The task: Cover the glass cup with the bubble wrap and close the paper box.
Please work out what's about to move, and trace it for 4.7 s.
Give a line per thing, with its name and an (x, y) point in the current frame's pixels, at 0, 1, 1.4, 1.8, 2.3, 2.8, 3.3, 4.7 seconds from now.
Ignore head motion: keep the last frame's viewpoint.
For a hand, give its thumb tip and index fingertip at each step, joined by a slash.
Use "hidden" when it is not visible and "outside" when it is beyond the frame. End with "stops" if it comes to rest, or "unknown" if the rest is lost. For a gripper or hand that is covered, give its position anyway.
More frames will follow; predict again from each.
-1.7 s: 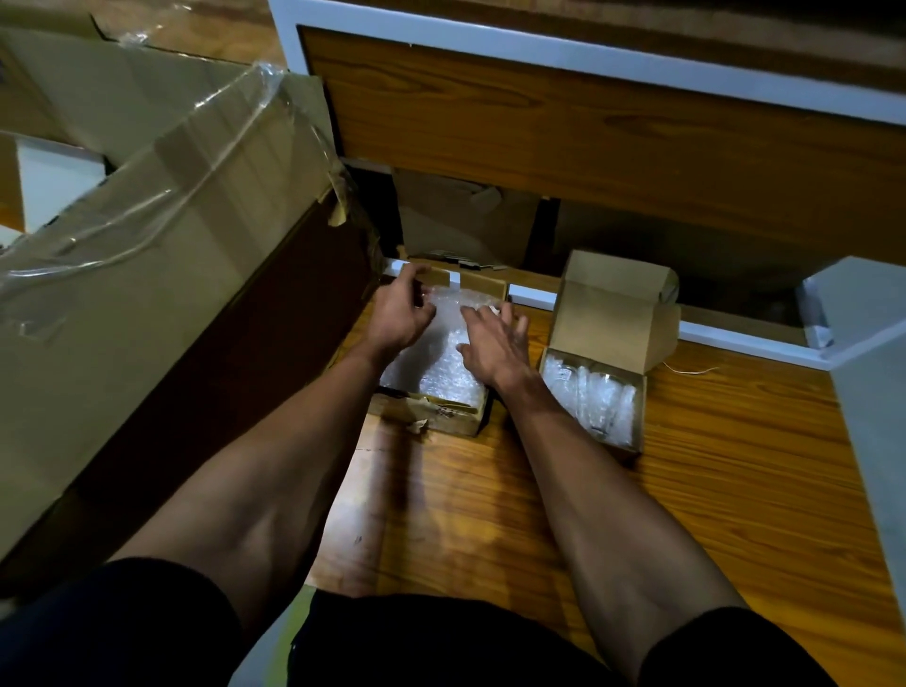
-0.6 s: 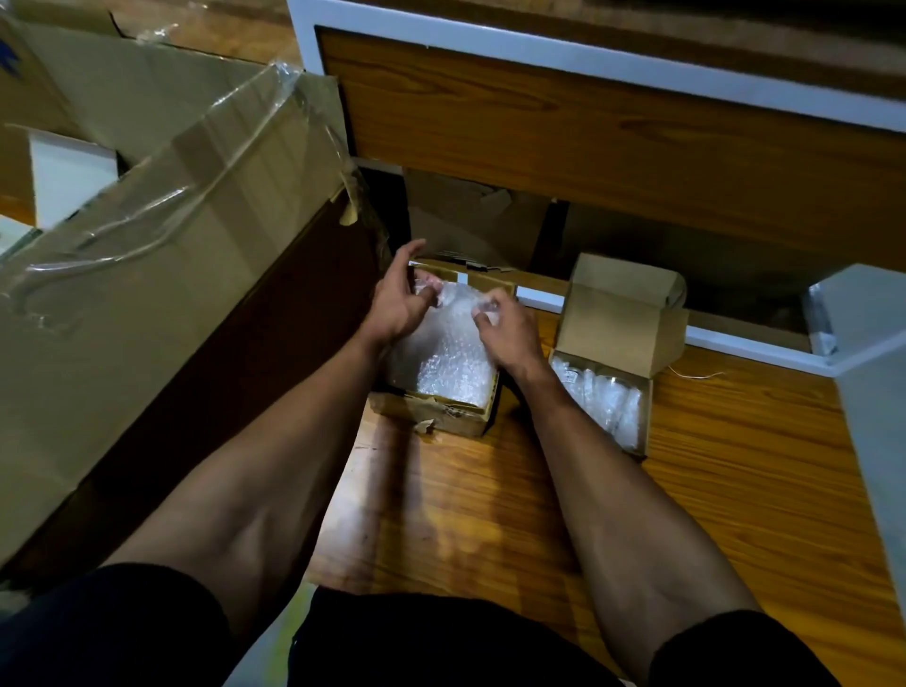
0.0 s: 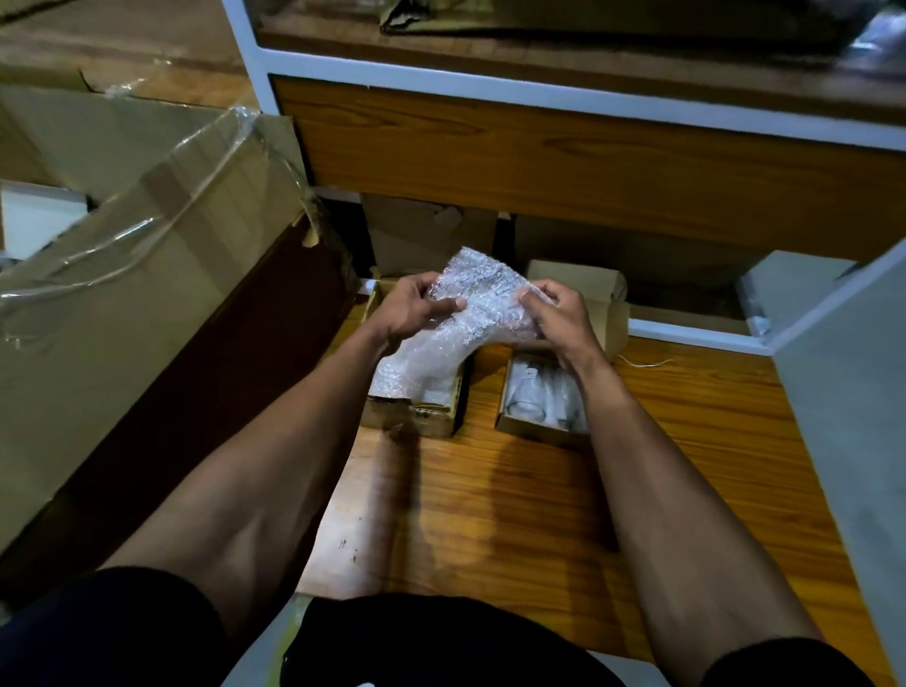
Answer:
clear bubble wrap sheet: (464, 312) (564, 330) (564, 330) (560, 337) (561, 354) (559, 352) (559, 348) (565, 346)
left hand: (465, 304)/(460, 297) (528, 313)/(515, 295) (532, 308)/(524, 303) (526, 330)/(520, 314) (502, 332)/(517, 332) (503, 313)/(522, 324) (518, 336)/(514, 322) (518, 345)/(522, 331)
right hand: (517, 291)/(516, 294) (606, 312)/(607, 305) (613, 317)/(619, 306) (602, 337)/(604, 317) (622, 349)/(617, 343) (615, 341)/(605, 341) (613, 353)/(612, 335) (617, 357)/(616, 344)

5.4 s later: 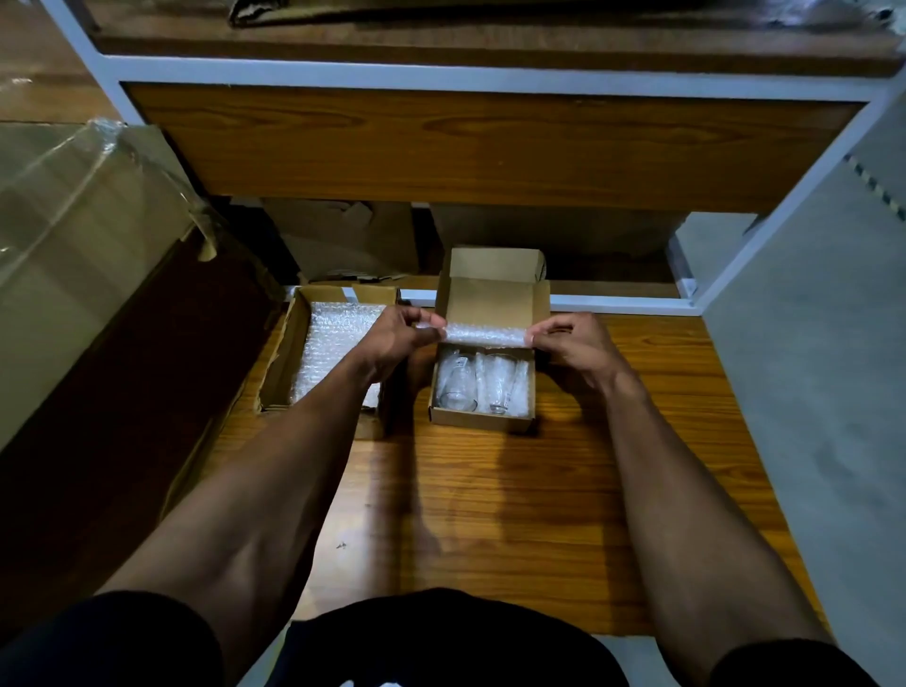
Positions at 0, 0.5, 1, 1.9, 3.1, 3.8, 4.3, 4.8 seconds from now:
clear bubble wrap sheet: (486, 336) (486, 341) (485, 344) (482, 347) (479, 352) (474, 353) (471, 351) (467, 349)
left hand: (443, 335)/(443, 329) (451, 343)/(449, 336) (448, 342)/(444, 336) (454, 352)/(450, 333) (463, 362)/(452, 346) (456, 365)/(450, 348) (458, 369)/(446, 363) (457, 372)/(450, 355)
right hand: (528, 340)/(530, 334) (529, 346)/(529, 341) (522, 353)/(517, 341) (528, 364)/(514, 346) (492, 369)/(504, 353) (489, 373)/(485, 354) (492, 373)/(482, 357) (466, 375)/(481, 353)

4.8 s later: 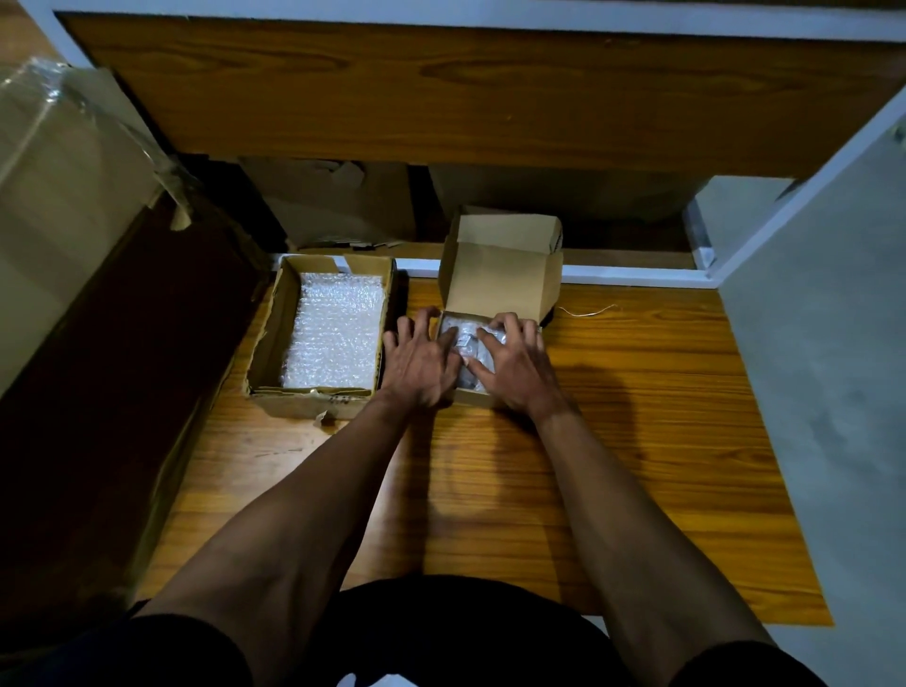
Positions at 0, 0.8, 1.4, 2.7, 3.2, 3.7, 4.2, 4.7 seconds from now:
clear bubble wrap sheet: (469, 327) (485, 330) (498, 335) (484, 327) (487, 327) (487, 328) (473, 324) (492, 324)
left hand: (458, 352)/(450, 332) (466, 357)/(460, 330) (487, 365)/(482, 325) (483, 354)/(465, 320) (484, 354)/(460, 321) (481, 352)/(458, 321) (455, 332)/(450, 312) (323, 341)/(319, 321)
right hand: (468, 356)/(483, 331) (477, 367)/(514, 338) (493, 373)/(531, 342) (488, 369)/(499, 331) (488, 366)/(511, 333) (491, 364)/(517, 335) (480, 351)/(490, 319) (355, 337)/(359, 319)

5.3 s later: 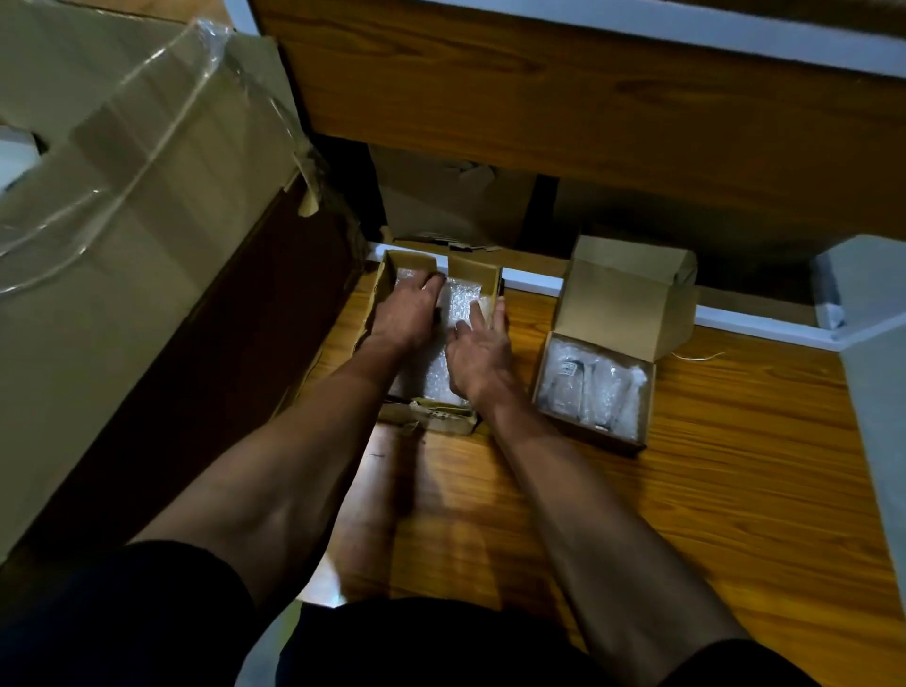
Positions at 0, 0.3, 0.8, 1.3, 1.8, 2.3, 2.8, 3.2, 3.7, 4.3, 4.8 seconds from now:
clear bubble wrap sheet: (435, 337) (436, 338) (436, 343) (442, 345) (517, 338) (597, 349) (609, 339) (612, 340) (623, 357) (621, 371) (619, 378)
left hand: (432, 313)/(437, 276) (439, 305)/(442, 275) (443, 298)/(437, 288) (506, 302)/(500, 299) (536, 299)/(538, 272) (565, 336)/(556, 329) (567, 328)/(539, 282) (561, 326)/(542, 280) (562, 339)/(538, 323) (568, 344)/(552, 345) (569, 370)/(555, 362)
right hand: (455, 360)/(456, 330) (455, 360)/(458, 332) (452, 349)/(457, 318) (494, 317)/(499, 307) (580, 315)/(569, 306) (657, 303)/(644, 296) (687, 305)/(674, 308) (672, 331)/(685, 332) (674, 345)/(684, 341) (670, 358)/(695, 343) (666, 376)/(662, 361)

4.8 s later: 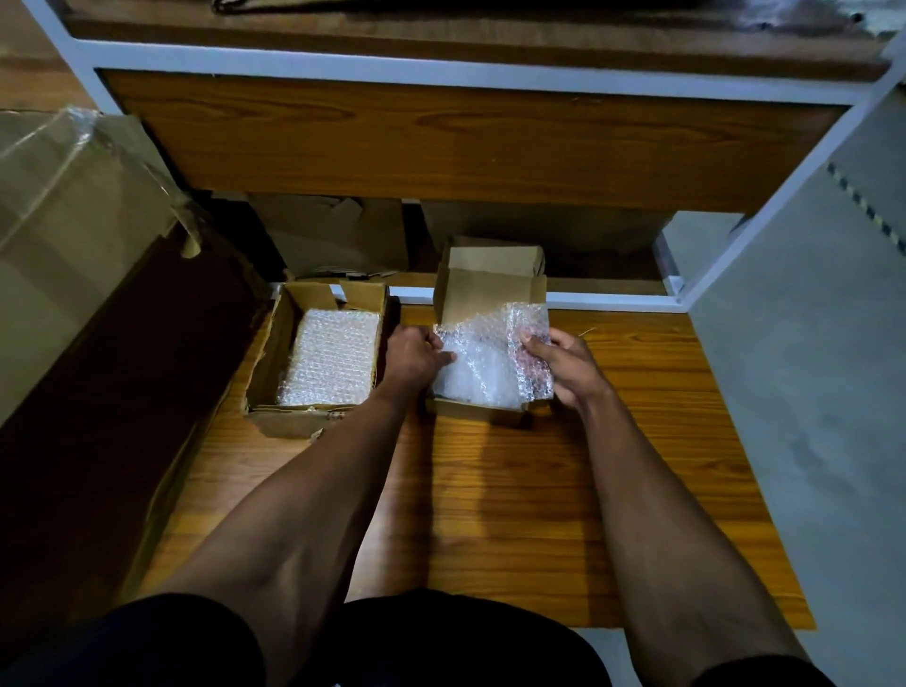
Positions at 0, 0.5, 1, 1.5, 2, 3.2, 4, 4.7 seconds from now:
clear bubble wrap sheet: (491, 356) (490, 349) (491, 336) (491, 339) (479, 346) (475, 357) stops
left hand: (454, 359)/(440, 354) (453, 326)/(447, 332) (454, 303)/(460, 317) (451, 320)/(452, 318) (436, 328)/(427, 329) (423, 334)/(418, 312) (424, 330)/(424, 314) (422, 344)/(420, 328)
right hand: (522, 344)/(522, 334) (525, 322)/(506, 321) (533, 308)/(510, 310) (534, 310)/(527, 318) (531, 322)/(527, 322) (497, 346)/(510, 334) (505, 358)/(505, 340) (530, 354)/(533, 339)

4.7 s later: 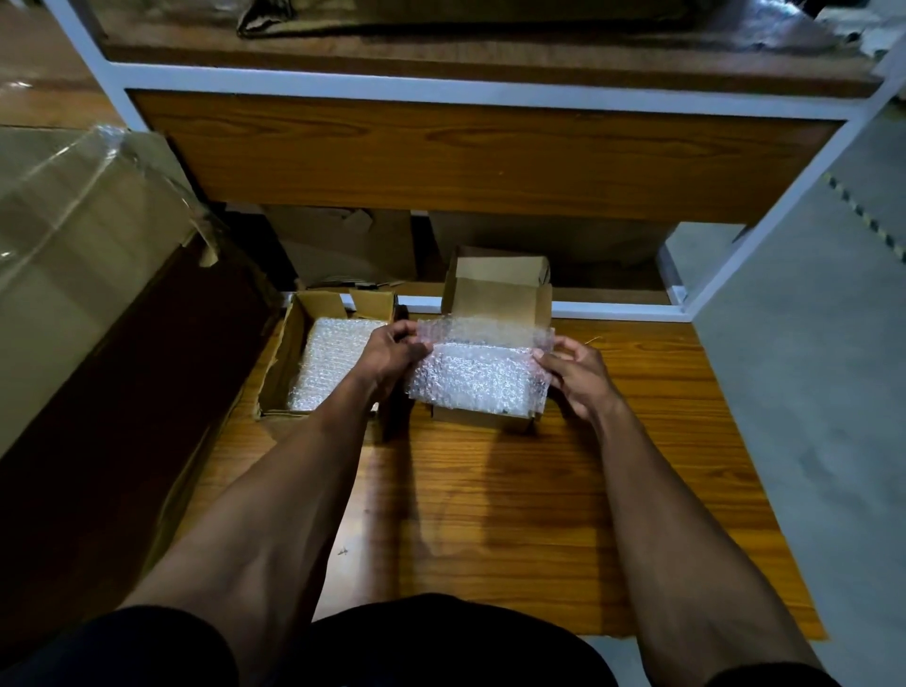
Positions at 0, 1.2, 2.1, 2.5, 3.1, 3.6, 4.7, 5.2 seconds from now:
clear bubble wrap sheet: (480, 368) (482, 362) (484, 353) (486, 367) (492, 395) (492, 405) (484, 405) (482, 405)
left hand: (430, 351)/(427, 336) (429, 354)/(431, 333) (429, 339)/(436, 341) (430, 365)/(435, 352) (440, 384)/(447, 379) (446, 398)/(448, 388) (459, 412)/(455, 391) (459, 416)/(454, 396)
right hand: (536, 360)/(538, 346) (542, 367)/(542, 348) (538, 362)/(541, 344) (543, 372)/(537, 359) (550, 403)/(530, 385) (534, 409)/(523, 391) (515, 408)/(504, 402) (505, 419)/(503, 403)

